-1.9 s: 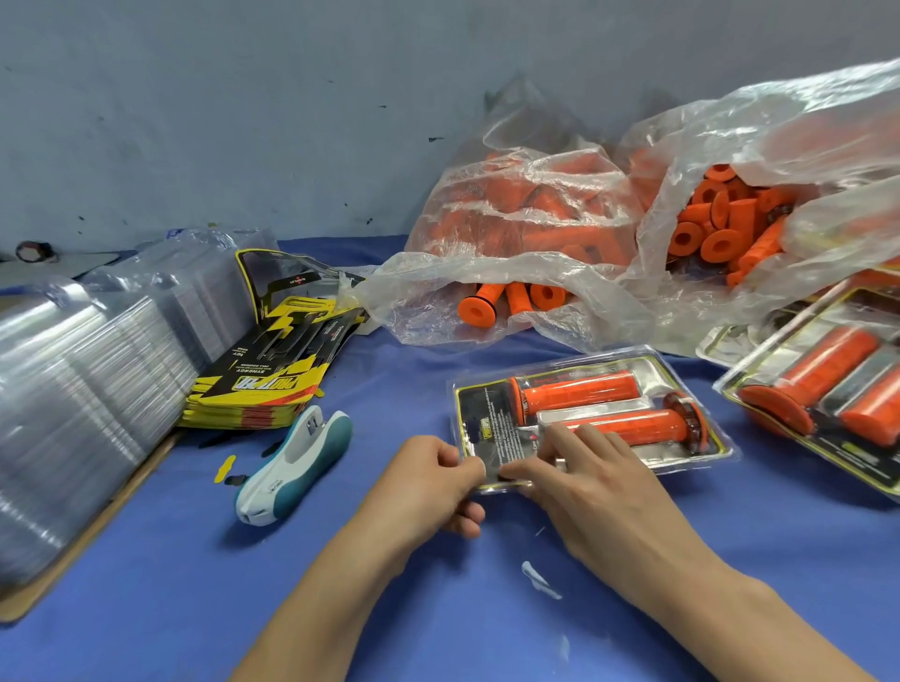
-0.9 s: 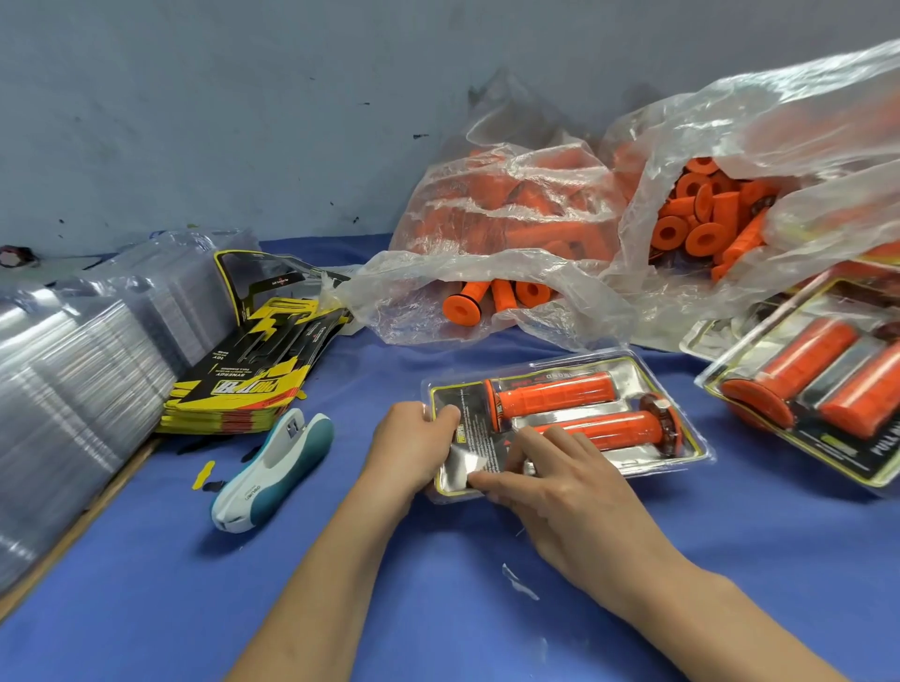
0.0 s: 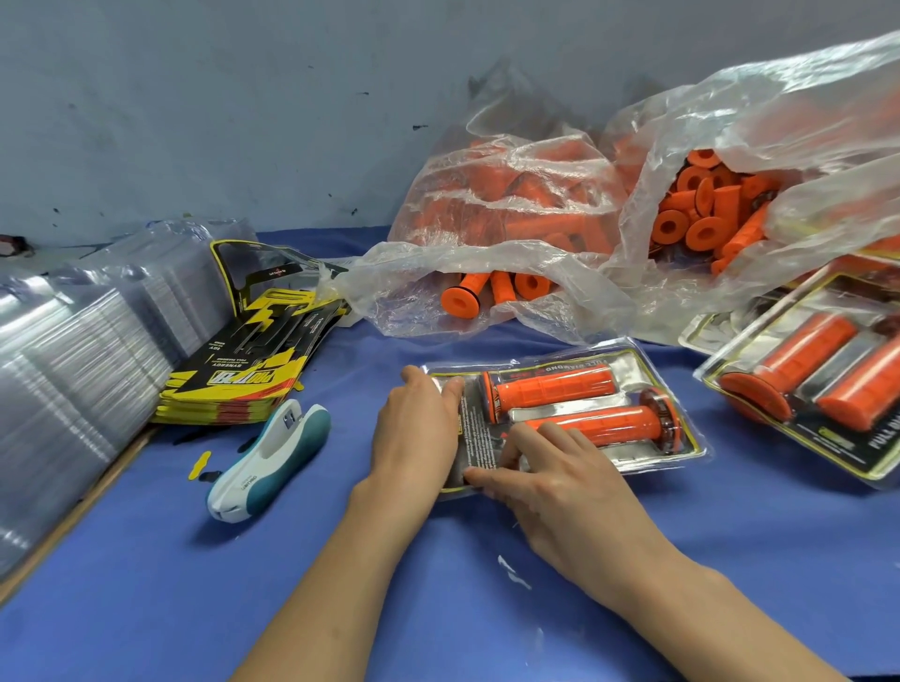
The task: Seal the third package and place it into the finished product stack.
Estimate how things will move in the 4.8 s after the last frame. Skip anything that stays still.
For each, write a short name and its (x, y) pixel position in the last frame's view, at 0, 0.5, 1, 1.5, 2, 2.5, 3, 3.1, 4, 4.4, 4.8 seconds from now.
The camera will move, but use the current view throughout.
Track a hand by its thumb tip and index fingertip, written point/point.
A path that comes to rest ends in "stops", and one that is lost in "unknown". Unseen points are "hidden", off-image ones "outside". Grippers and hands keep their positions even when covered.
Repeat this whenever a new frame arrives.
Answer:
blister package of orange grips: (560, 416) (564, 410) (559, 406) (563, 400) (564, 398) (561, 403) (560, 402) (561, 402) (568, 410) (577, 406) (497, 345)
teal and white stapler: (269, 461) (269, 461) (247, 467) (308, 411) (414, 483) (439, 465) (434, 473) (434, 475) (434, 484) (319, 435) (280, 450)
left hand: (455, 372)/(419, 387) (447, 446)/(445, 465) (347, 436)/(295, 412) (349, 403)/(318, 378) (445, 418)/(471, 463) (471, 399)/(493, 447) (465, 411)/(489, 457) (465, 412)/(490, 458) (472, 413)/(490, 465) (355, 438)/(305, 436) (335, 367)/(302, 350)
right hand: (497, 488)/(464, 474) (487, 474)/(478, 468) (508, 478)/(486, 456) (507, 450)/(489, 438) (489, 438)/(483, 429) (494, 449)/(479, 427) (485, 452)/(493, 444) (486, 453)/(492, 442) (496, 462)/(465, 408) (507, 448)/(490, 441) (482, 333)/(499, 355)

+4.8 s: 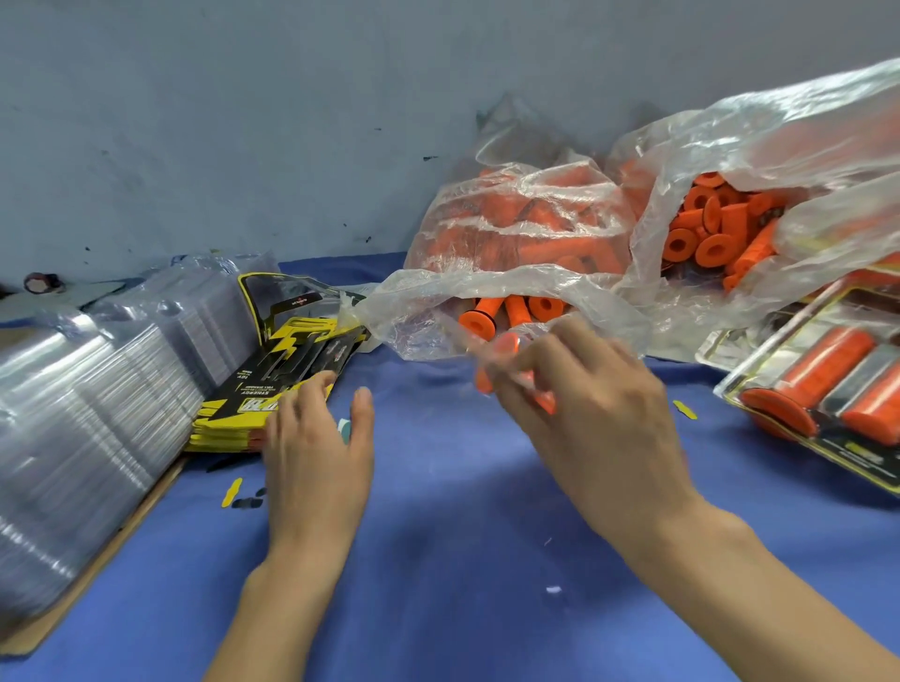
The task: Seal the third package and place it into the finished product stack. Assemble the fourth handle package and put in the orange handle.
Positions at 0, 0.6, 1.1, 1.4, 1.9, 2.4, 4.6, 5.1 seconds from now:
blister package of orange grips: (523, 368) (588, 432) (581, 444) (550, 427) (528, 474) (551, 456) hidden outside
left hand: (363, 393)/(331, 376) (511, 460)/(515, 484) (517, 448)/(527, 473) (463, 409)/(517, 428) (435, 381)/(483, 408) (470, 390)/(537, 421) unknown
right hand: (509, 357)/(525, 378) (652, 324)/(631, 342) (637, 337)/(615, 362) (624, 355)/(573, 388) (582, 399)/(560, 432) (620, 390)/(581, 396) unknown

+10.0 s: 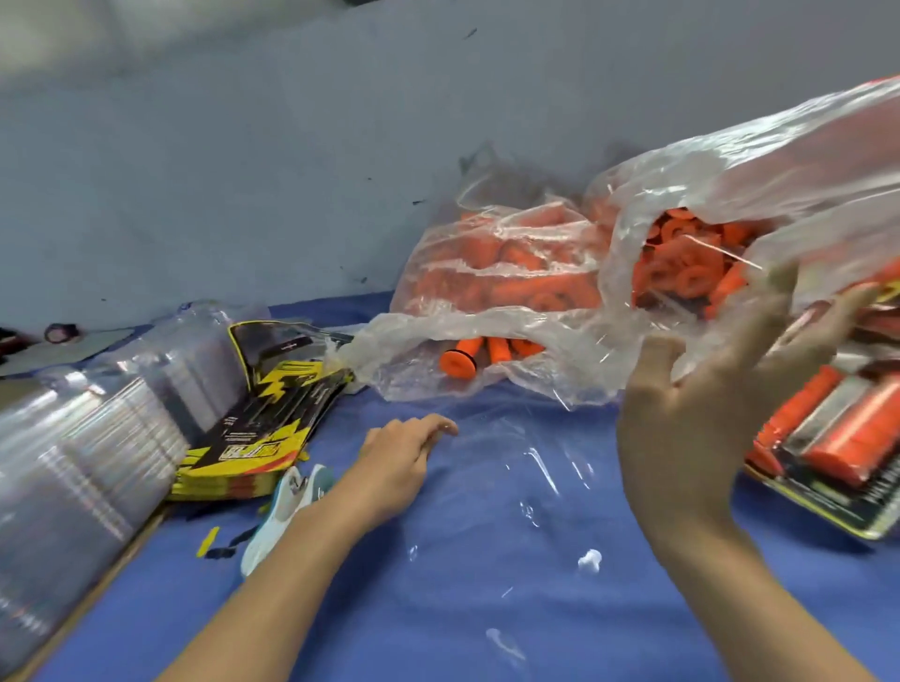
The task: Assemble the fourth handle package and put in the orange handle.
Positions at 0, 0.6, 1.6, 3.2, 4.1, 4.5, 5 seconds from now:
clear plastic clamshell: (612, 443) (590, 478) (604, 471) stops
black and yellow insert card: hidden (257, 416) (251, 436) outside (413, 437) (438, 487) (456, 498)
left hand: (431, 429)/(457, 427) (310, 437)/(307, 412) (255, 410)/(231, 461) outside (310, 363)/(315, 402) (352, 405)/(348, 443) (365, 422)/(356, 463)
right hand: (686, 341)/(800, 260) (467, 458)/(445, 426) (419, 470)/(402, 437) (279, 449)/(242, 404) (516, 395)/(513, 410) (563, 396)/(547, 391) (555, 434)/(538, 423)

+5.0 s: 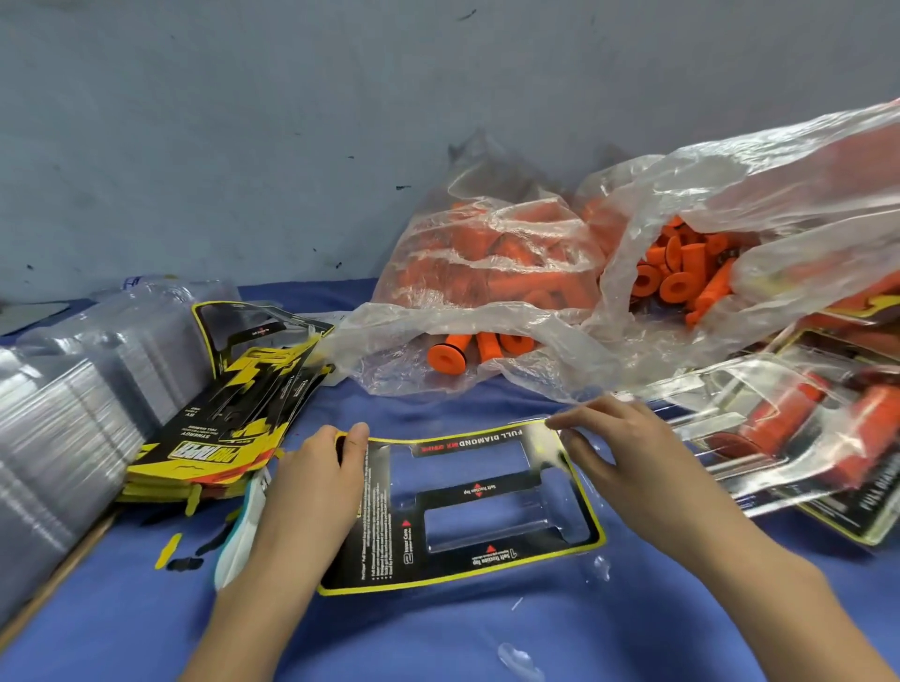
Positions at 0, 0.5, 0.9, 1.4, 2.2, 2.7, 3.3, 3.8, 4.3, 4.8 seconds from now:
clear plastic clamshell: (605, 478) (598, 480) (582, 482) (582, 482) (582, 482) (592, 472) (600, 477) stops
left hand: (358, 418)/(347, 463) (341, 436)/(338, 440) (324, 512)/(340, 509) (342, 527)/(360, 514) (368, 505)/(375, 495) (502, 596)/(500, 557) (499, 581)/(507, 560) (500, 579)/(510, 562) (499, 579)/(510, 563) (539, 462)/(537, 439)
right hand: (565, 436)/(545, 423) (555, 441)/(537, 436) (460, 645)/(455, 585) (462, 597)/(459, 595) (494, 554)/(486, 543) (604, 590)/(601, 526) (614, 568)/(610, 548) (610, 568)/(613, 554) (587, 580)/(603, 549) (581, 419)/(573, 409)

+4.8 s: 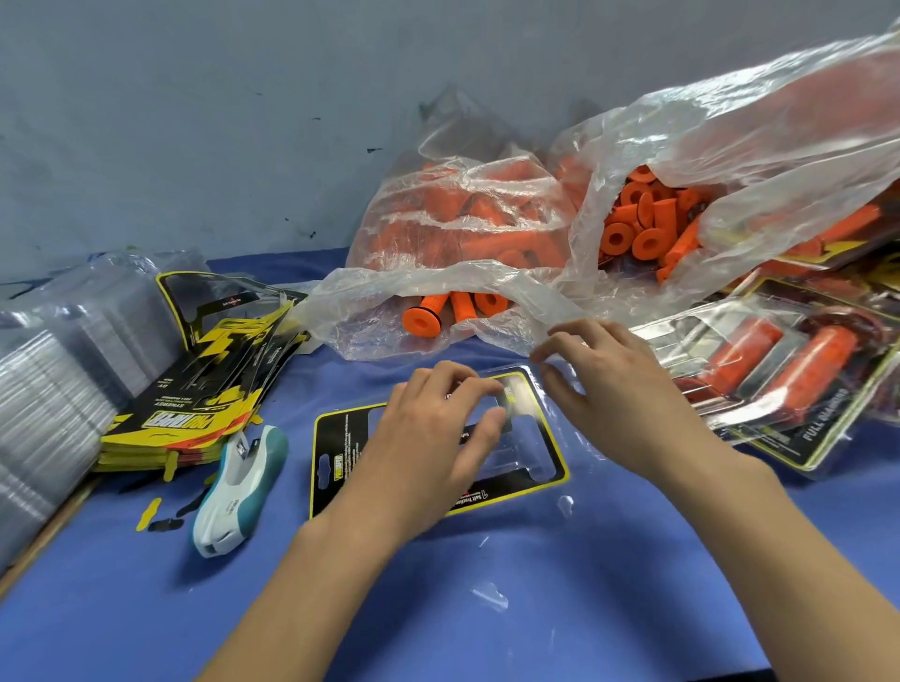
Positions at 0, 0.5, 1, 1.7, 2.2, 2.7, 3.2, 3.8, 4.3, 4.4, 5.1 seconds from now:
left hand: (501, 408)/(502, 390) (563, 426)/(532, 367) (565, 466)/(550, 382) (536, 444)/(519, 392) (542, 425)/(522, 373) (290, 415)/(296, 428) (278, 446)/(292, 463) (291, 424)/(313, 415) (307, 425)/(328, 417) (306, 425)/(325, 419) (289, 427)/(306, 403)
right hand: (545, 369)/(538, 360) (579, 364)/(556, 346) (580, 374)/(563, 355) (573, 375)/(551, 361) (572, 378)/(552, 362) (396, 515)/(399, 486) (334, 563)/(322, 543) (336, 552)/(333, 533) (333, 548)/(335, 540) (335, 549)/(333, 541) (414, 439)/(394, 420)

